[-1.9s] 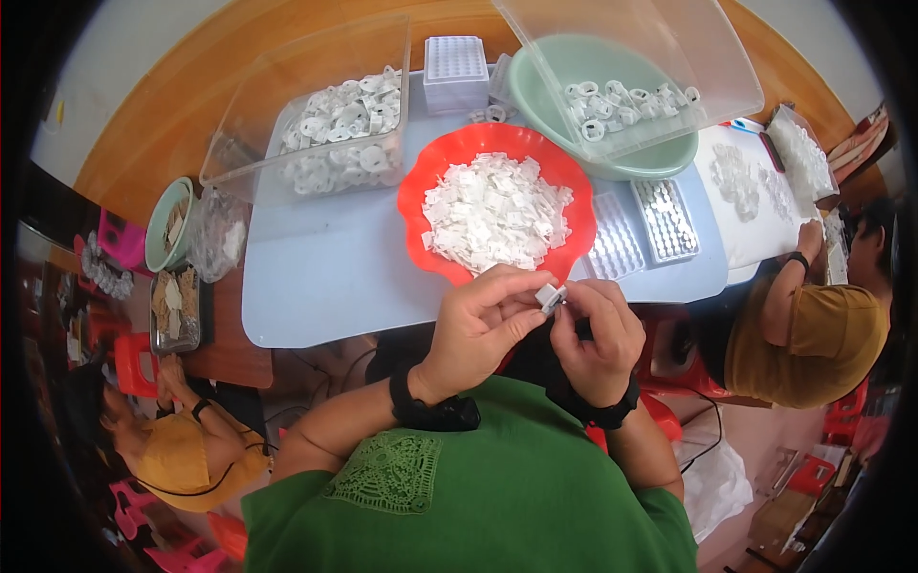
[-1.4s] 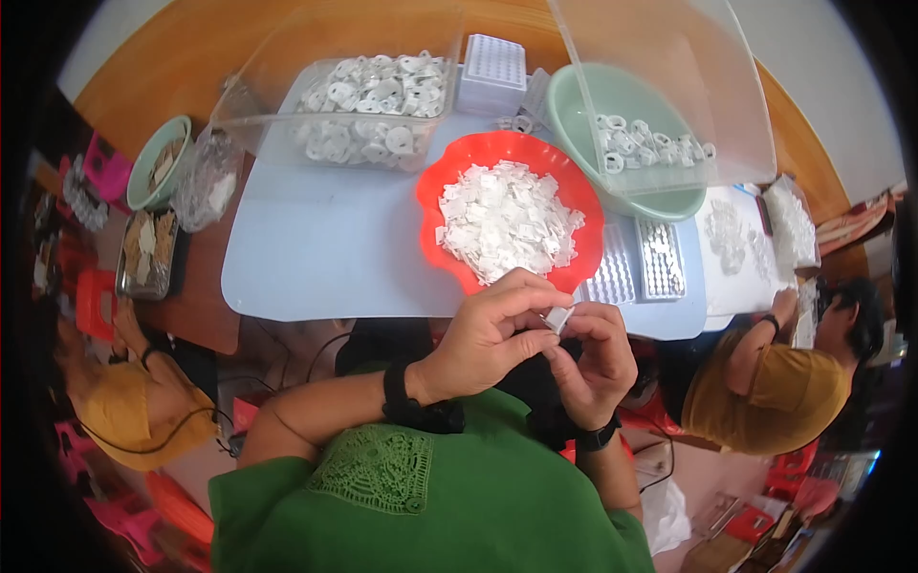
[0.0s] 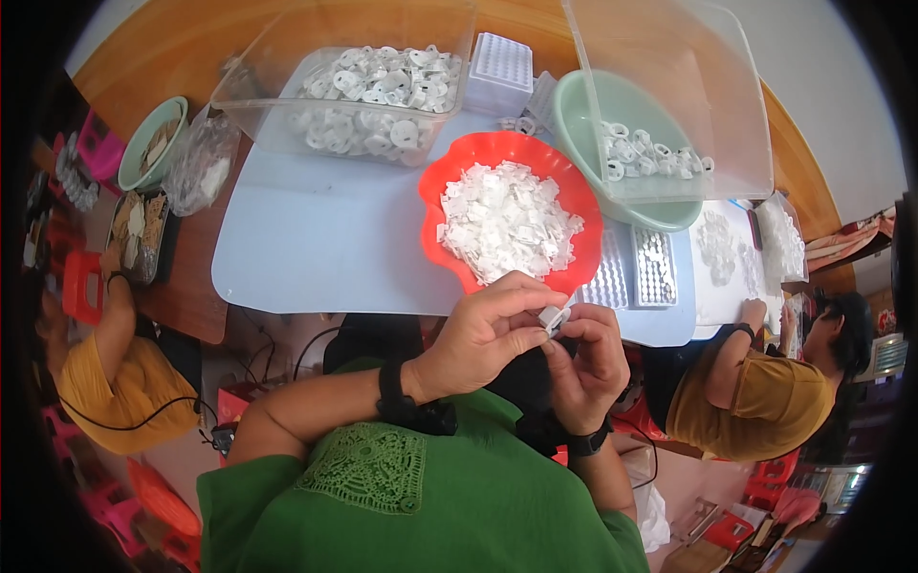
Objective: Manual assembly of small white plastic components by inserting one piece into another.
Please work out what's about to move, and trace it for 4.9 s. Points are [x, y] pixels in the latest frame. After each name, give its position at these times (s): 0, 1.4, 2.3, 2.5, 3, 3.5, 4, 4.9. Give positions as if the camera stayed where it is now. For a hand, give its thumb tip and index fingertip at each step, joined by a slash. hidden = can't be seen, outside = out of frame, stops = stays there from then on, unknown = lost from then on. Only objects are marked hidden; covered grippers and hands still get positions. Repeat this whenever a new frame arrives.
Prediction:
round white plastic housing: [554, 318] [553, 323] [546, 319] [544, 319] [557, 323] [545, 312] [541, 305] [537, 290]
left hand: [545, 334]/[567, 299] [538, 339]/[560, 304] [537, 334]/[552, 301] [534, 334]/[551, 303] [544, 341]/[560, 301] [529, 311]/[550, 286] [528, 297]/[553, 280] [522, 303]/[547, 265]
right hand: [542, 342]/[565, 329] [562, 336]/[576, 329] [536, 342]/[559, 330] [533, 342]/[556, 330] [559, 344]/[571, 334] [555, 327]/[567, 319] [547, 318]/[558, 304] [549, 292]/[548, 289]

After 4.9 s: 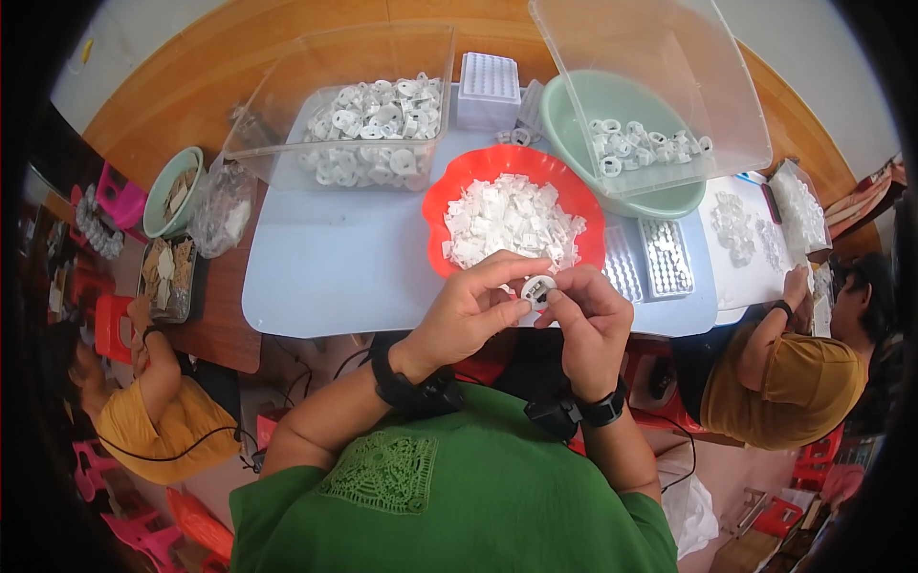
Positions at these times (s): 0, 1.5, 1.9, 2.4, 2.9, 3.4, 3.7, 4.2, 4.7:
round white plastic housing: [539, 292] [510, 247] [512, 240] [515, 247] [509, 239] [516, 244] [518, 243] [520, 235] [521, 230]
left hand: [526, 306]/[546, 267] [504, 265]/[525, 232] [507, 258]/[523, 224] [503, 263]/[532, 229] [499, 258]/[523, 226] [514, 261]/[531, 231] [514, 263]/[535, 231] [511, 251]/[531, 221] [510, 246]/[532, 216]
right hand: [552, 293]/[551, 290] [523, 249]/[527, 245] [521, 239]/[517, 234] [522, 245]/[514, 233] [513, 245]/[515, 240] [519, 250]/[525, 251] [521, 255]/[532, 245] [529, 241]/[526, 233] [532, 230]/[525, 220]

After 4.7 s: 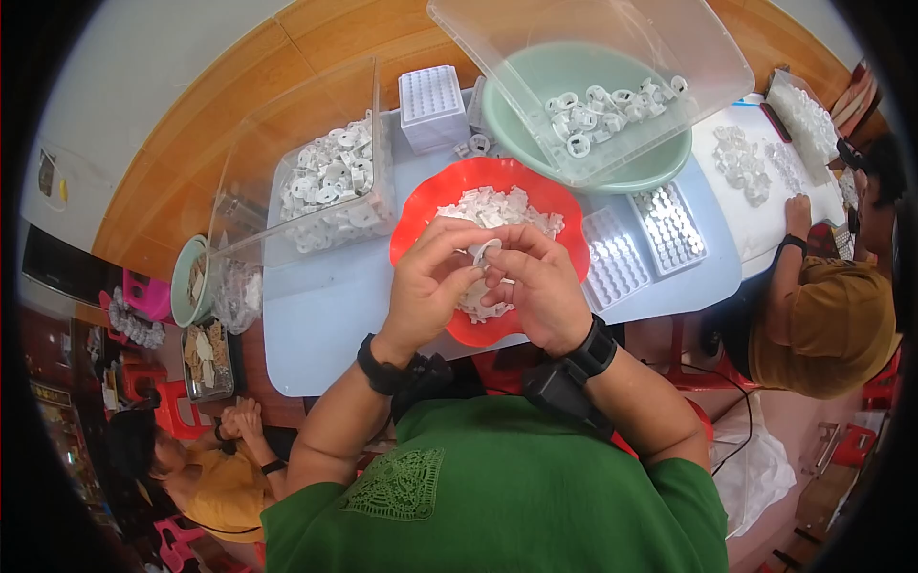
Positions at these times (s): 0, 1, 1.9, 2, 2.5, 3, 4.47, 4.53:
round white plastic housing: [485, 254] [476, 252] [489, 253] [492, 254] [480, 269] [482, 252] [454, 248] [451, 245]
left hand: [478, 272]/[490, 237] [472, 264]/[477, 226] [480, 273]/[495, 238] [480, 275]/[496, 239] [473, 285]/[488, 246] [471, 267]/[486, 232] [456, 267]/[460, 230] [449, 263]/[452, 228]
right hand: [494, 252]/[488, 240] [494, 272]/[484, 247] [500, 262]/[504, 258] [505, 263]/[508, 260] [492, 271]/[498, 269] [496, 273]/[499, 268] [508, 255]/[486, 248] [511, 257]/[490, 246]

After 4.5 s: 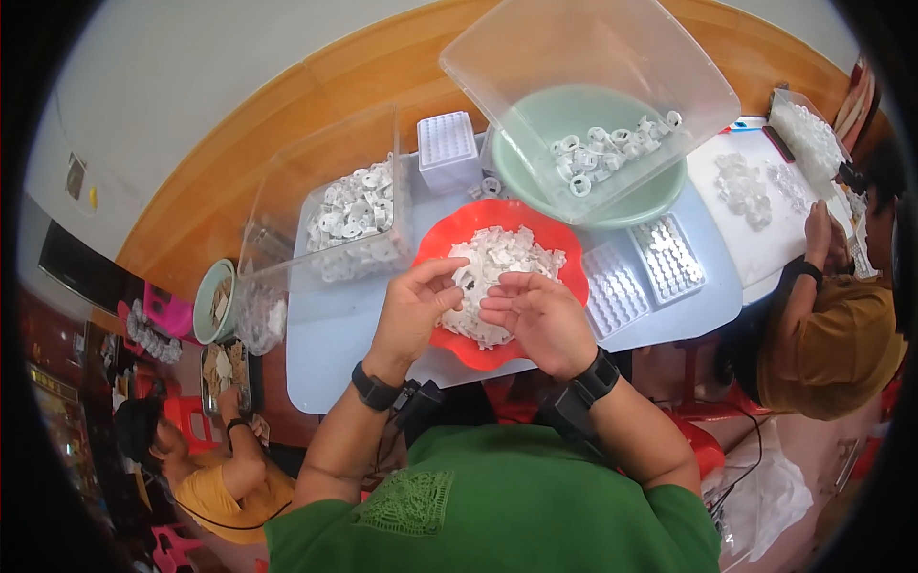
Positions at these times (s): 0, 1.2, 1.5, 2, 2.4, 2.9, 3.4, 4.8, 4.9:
round white plastic housing: [463, 279] [478, 295] [477, 297] [484, 301] [487, 299] [492, 304] [495, 306] [447, 321] [445, 323]
left hand: [462, 296]/[464, 264] [468, 309]/[477, 279] [469, 312]/[477, 279] [479, 314]/[485, 280] [486, 317]/[492, 282] [490, 321]/[496, 289] [492, 324]/[498, 292] [433, 334]/[449, 299] [433, 337]/[448, 301]
right hand: [517, 291]/[499, 281] [520, 308]/[501, 289] [515, 307]/[505, 299] [505, 301]/[496, 292] [500, 305]/[500, 300] [506, 307]/[505, 306] [508, 310]/[510, 306] [529, 287]/[527, 283] [531, 285]/[528, 284]

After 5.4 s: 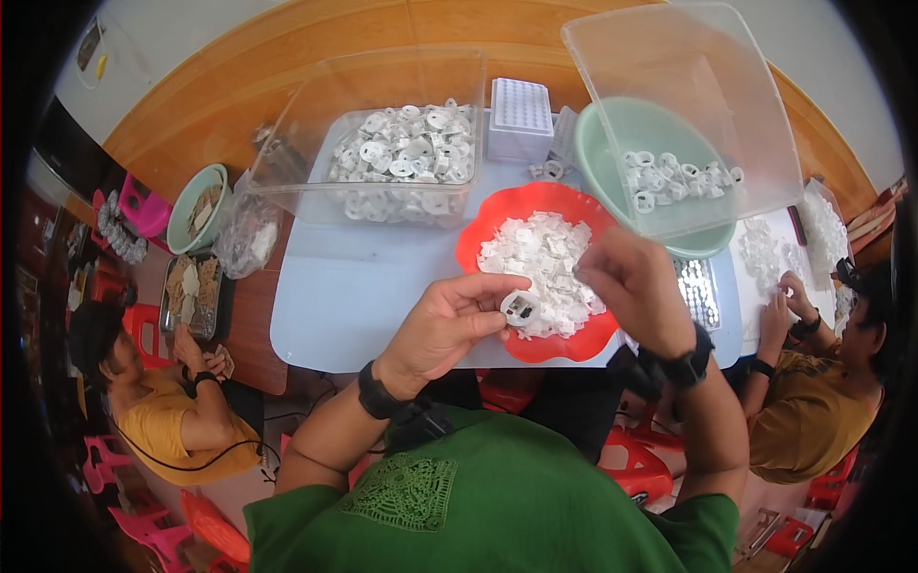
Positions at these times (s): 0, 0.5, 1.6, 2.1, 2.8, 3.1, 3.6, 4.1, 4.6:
round white plastic housing: [519, 308] [549, 312] [545, 330] [550, 326] [549, 325] [547, 321] [556, 330] [557, 327] [563, 334]
left hand: [504, 319]/[527, 283] [536, 329]/[551, 290] [535, 344]/[548, 313] [538, 342]/[553, 312] [538, 340]/[556, 313] [539, 336]/[555, 311] [543, 336]/[557, 310] [548, 341]/[565, 311] [552, 339]/[569, 312]
right hand: [586, 279]/[592, 275] [564, 326]/[567, 322] [552, 342]/[562, 343] [561, 337]/[570, 337] [556, 338]/[569, 337] [552, 336]/[565, 336] [569, 335]/[580, 331] [567, 336]/[575, 336] [581, 338]/[591, 338]

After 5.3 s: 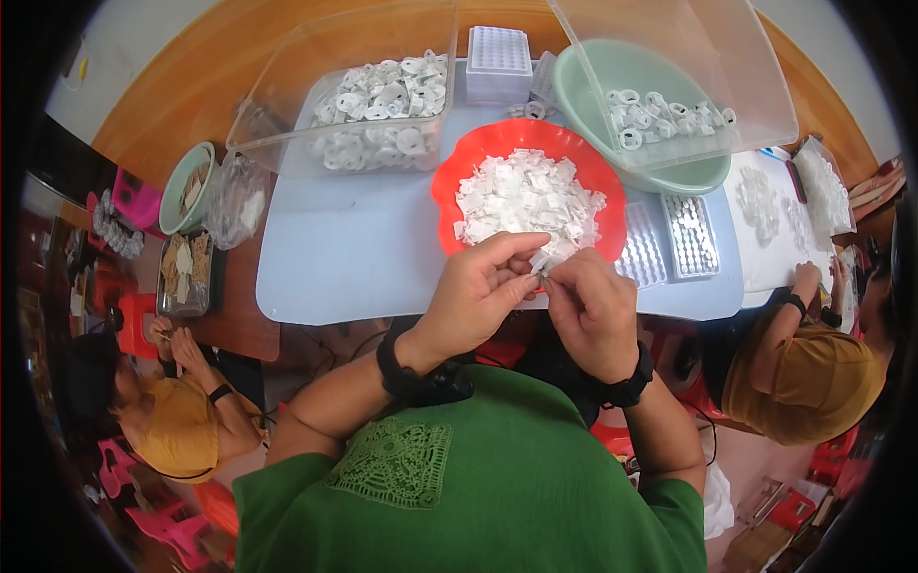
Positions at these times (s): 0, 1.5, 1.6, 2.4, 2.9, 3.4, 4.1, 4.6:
left hand: [532, 281]/[548, 240] [535, 257]/[551, 237] [532, 257]/[551, 236] [515, 276]/[539, 243] [512, 283]/[539, 250] [525, 264]/[547, 242] [537, 266]/[556, 245] [525, 265]/[541, 244]
right hand: [555, 283]/[560, 280] [551, 270]/[558, 263] [550, 269]/[556, 263] [539, 270]/[545, 268] [540, 278]/[550, 276] [543, 271]/[553, 269] [552, 272]/[553, 266] [554, 280]/[553, 264]

